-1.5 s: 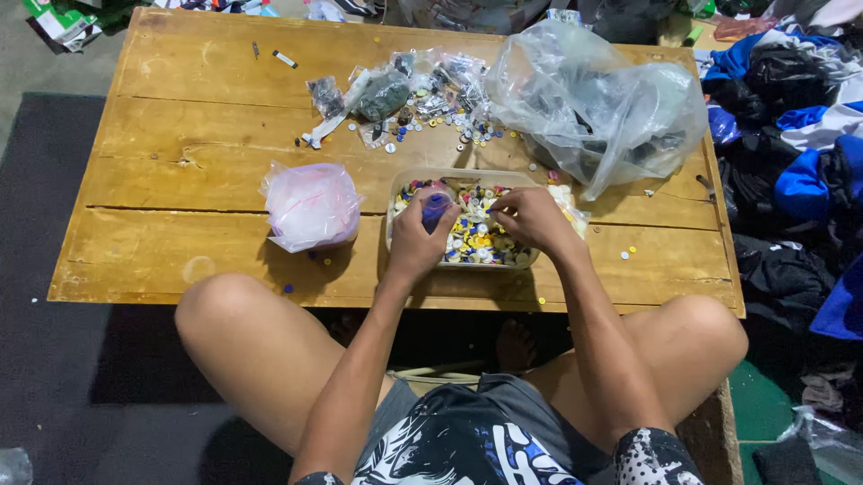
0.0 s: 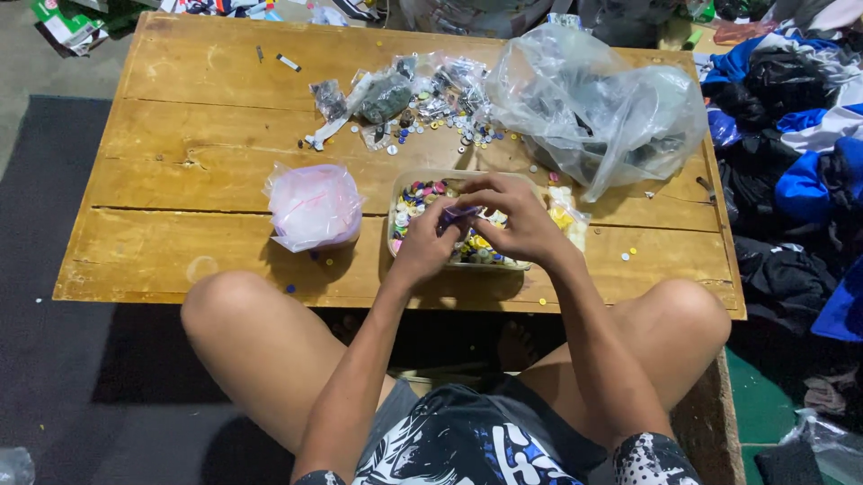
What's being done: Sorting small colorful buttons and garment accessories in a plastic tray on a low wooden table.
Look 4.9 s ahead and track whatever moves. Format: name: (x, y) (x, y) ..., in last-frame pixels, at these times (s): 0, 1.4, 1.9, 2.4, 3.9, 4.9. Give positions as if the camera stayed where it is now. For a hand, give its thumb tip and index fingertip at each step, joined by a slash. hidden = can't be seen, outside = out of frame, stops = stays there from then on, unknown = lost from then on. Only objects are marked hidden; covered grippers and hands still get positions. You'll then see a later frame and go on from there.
small zip bag of blue buttons: (456, 217) (454, 221) (447, 214) (424, 210) (449, 222) (449, 226)
left hand: (456, 229)/(466, 208) (462, 230)/(469, 213) (460, 226)/(456, 207) (448, 207)/(439, 202) (455, 232)/(454, 214) (444, 240)/(454, 216)
right hand: (468, 217)/(454, 203) (464, 219)/(464, 212) (478, 201)/(469, 185) (472, 228)/(462, 222) (465, 219)/(463, 217) (460, 229)/(448, 221)

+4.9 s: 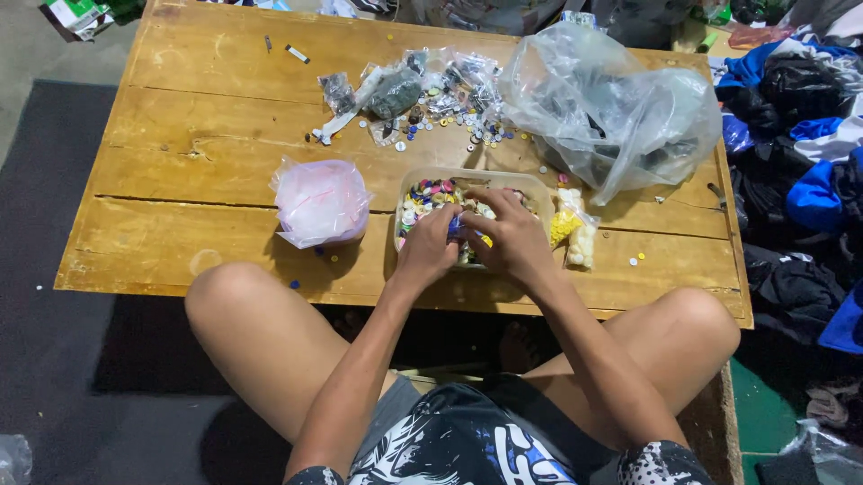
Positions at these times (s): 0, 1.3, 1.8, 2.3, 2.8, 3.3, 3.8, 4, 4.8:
small zip bag of blue buttons: (458, 226) (462, 231) (430, 209) (427, 191) (435, 197) (454, 216) (454, 219) (451, 221) (465, 217)
left hand: (452, 241)/(463, 216) (474, 240)/(477, 221) (459, 200)/(450, 202) (438, 198)/(431, 176) (448, 205)/(445, 188) (462, 230)/(470, 205) (468, 233)/(469, 206) (471, 228)/(473, 207) (471, 241)/(464, 218)
right hand: (470, 230)/(459, 221) (483, 221)/(471, 211) (495, 212)/(490, 208) (475, 228)/(469, 214) (478, 203)/(468, 194) (469, 202)/(460, 194) (480, 204)/(466, 202) (463, 225)/(457, 211) (486, 205)/(476, 200)

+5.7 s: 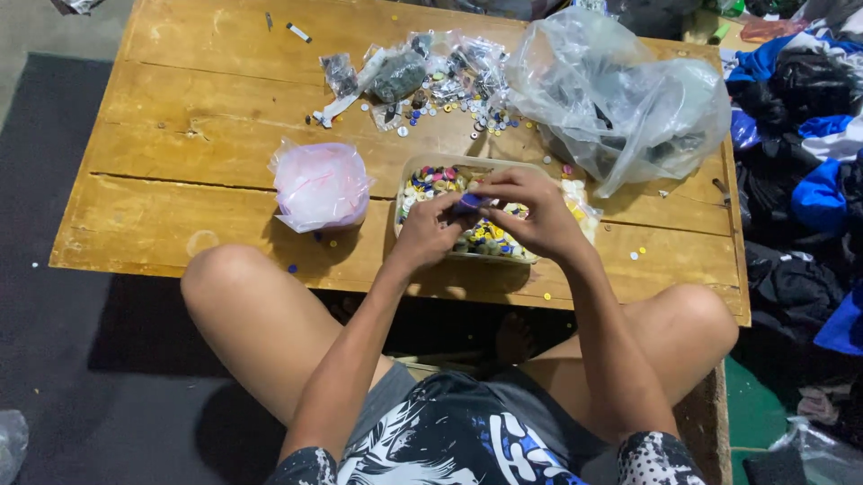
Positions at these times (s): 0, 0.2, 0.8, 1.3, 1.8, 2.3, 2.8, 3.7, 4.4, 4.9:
small zip bag of blue buttons: (467, 205) (465, 208) (467, 215) (469, 226) (472, 237) (493, 253) (639, 213) hidden (610, 222) (610, 222)
left hand: (471, 225)/(475, 207) (471, 227)/(476, 204) (473, 208)/(483, 194) (477, 208)/(489, 199) (483, 213)/(491, 208) (486, 227)/(497, 227) (453, 218)/(462, 214) (359, 195)/(346, 193) (455, 211)/(463, 198) (469, 212)/(475, 206)
right hand: (481, 208)/(472, 190) (481, 209)/(472, 188) (484, 213)/(480, 205) (485, 218)/(474, 209) (487, 221)/(483, 214) (514, 235)/(508, 226) (642, 201)/(642, 196) (576, 200)/(574, 193) (489, 207)/(494, 189) (494, 211)/(503, 204)

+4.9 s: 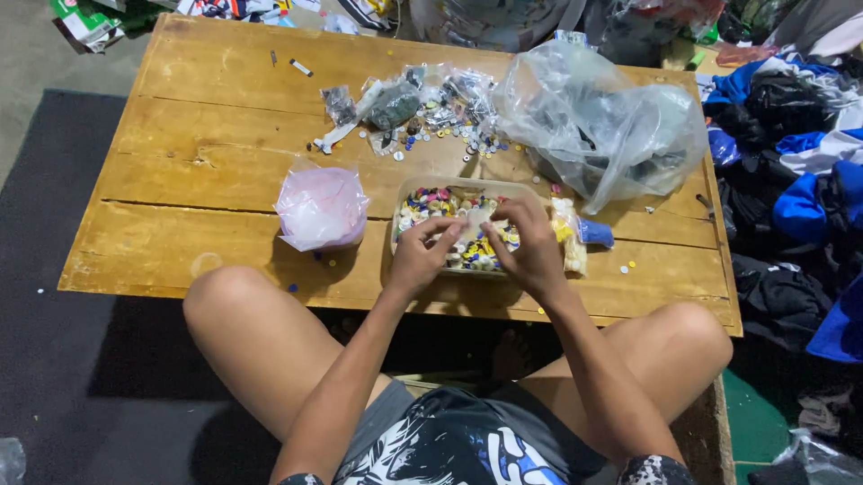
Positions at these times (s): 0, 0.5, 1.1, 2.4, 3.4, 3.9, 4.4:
small clear zip bag: (475, 220) (454, 222) (445, 221) (468, 223) (442, 218) (451, 228) (460, 227)
left hand: (461, 227)/(466, 221) (469, 235)/(473, 222) (466, 241)/(472, 237) (443, 210)/(435, 197) (461, 222)/(449, 191) (477, 241)/(468, 204) (478, 240)/(469, 204)
right hand: (484, 225)/(492, 218) (474, 232)/(472, 226) (470, 235)/(463, 227) (502, 224)/(499, 216) (490, 232)/(486, 225) (492, 239)/(492, 230) (498, 224)/(495, 210)

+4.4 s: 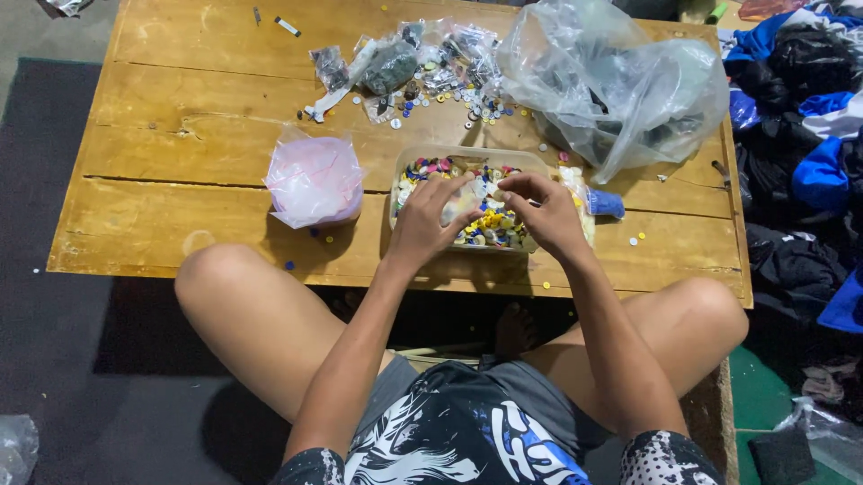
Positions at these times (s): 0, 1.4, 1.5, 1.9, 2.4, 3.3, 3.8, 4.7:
right hand: (504, 197)/(500, 181) (499, 219)/(488, 209) (500, 213)/(493, 199) (492, 202)/(493, 189) (506, 225)/(500, 214) (498, 201)/(499, 190) (495, 199)/(493, 187) (489, 201)/(491, 186)

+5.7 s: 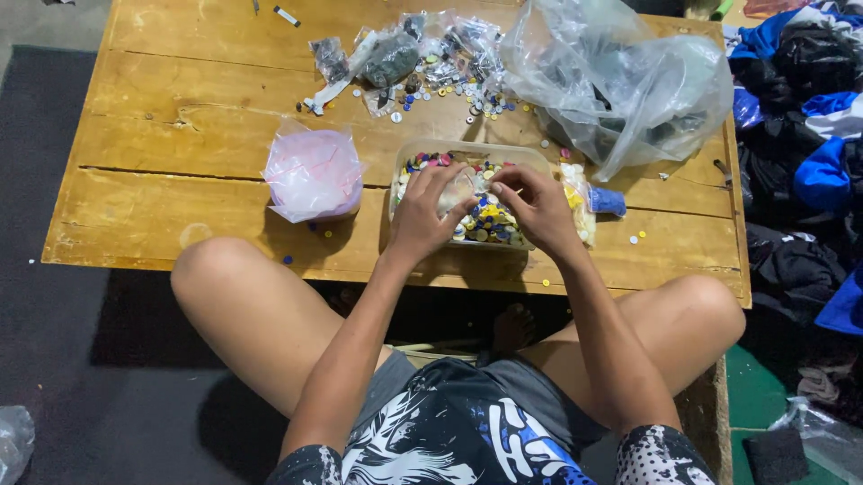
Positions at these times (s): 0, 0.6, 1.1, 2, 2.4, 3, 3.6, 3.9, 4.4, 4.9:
right hand: (492, 187)/(491, 178) (478, 209)/(479, 200) (492, 187)/(495, 179) (502, 173)/(500, 171) (502, 199)/(497, 192) (492, 180)/(492, 174) (499, 194)/(496, 189) (500, 202)/(497, 196) (487, 190)/(484, 178) (501, 193)/(497, 181)

